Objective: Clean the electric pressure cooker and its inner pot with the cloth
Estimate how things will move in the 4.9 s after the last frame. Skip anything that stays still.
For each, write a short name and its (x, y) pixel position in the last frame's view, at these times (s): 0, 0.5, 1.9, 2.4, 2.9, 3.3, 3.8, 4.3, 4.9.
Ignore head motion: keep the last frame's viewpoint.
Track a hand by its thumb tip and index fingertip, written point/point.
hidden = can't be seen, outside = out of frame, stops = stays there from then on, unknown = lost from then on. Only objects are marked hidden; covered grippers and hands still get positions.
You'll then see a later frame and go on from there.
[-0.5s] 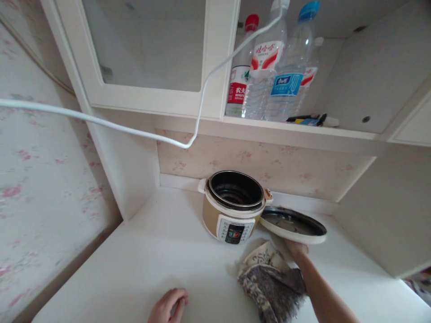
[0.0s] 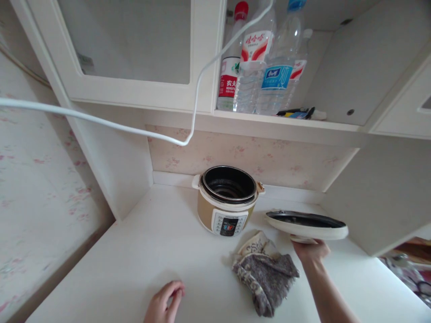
white and brown cooker lid: hidden (296, 214) (224, 182) (225, 184) (225, 183) (226, 183) (238, 181) stops
gray and cream cloth: (265, 272) (265, 272) (265, 272) (265, 272) (265, 272) (265, 272) (265, 272) (268, 273) (287, 203)
left hand: (183, 289)/(185, 291) (182, 283)/(184, 287) (189, 186)/(196, 181) (188, 186)/(196, 181) (191, 185)/(194, 183) (190, 188)/(195, 182) (200, 210)/(207, 202) (257, 302)/(277, 282) (284, 213)/(296, 223)

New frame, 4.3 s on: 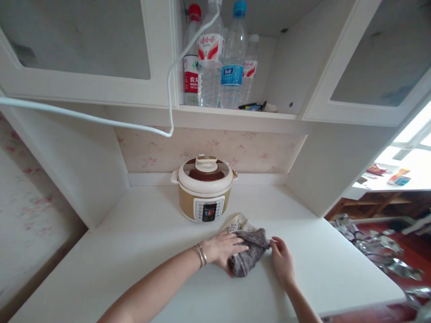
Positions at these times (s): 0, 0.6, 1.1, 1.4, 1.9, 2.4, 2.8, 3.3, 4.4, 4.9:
gray and cream cloth: (245, 246) (252, 183) (204, 181) (178, 183) (185, 184) (237, 182) (224, 156) (195, 152) (233, 172) (180, 172)
left hand: (234, 269)/(250, 249) (246, 189)/(256, 196) (195, 188)/(207, 187) (170, 191)/(182, 185) (177, 191)/(187, 184) (230, 185)/(233, 182) (220, 156)/(226, 153) (195, 158)/(196, 152) (243, 188)/(241, 182) (183, 164)/(181, 163)
right hand: (272, 240)/(271, 238) (270, 213)/(271, 209) (209, 186)/(205, 176) (180, 184)/(180, 178) (189, 183)/(186, 176) (254, 208)/(252, 203) (255, 245)/(251, 239) (254, 245)/(250, 239) (249, 245)/(247, 242) (247, 246)/(245, 241)

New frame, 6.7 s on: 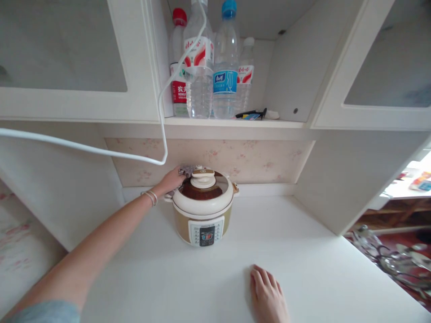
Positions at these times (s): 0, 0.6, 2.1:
gray and cream cloth: hidden (211, 200) (209, 165)

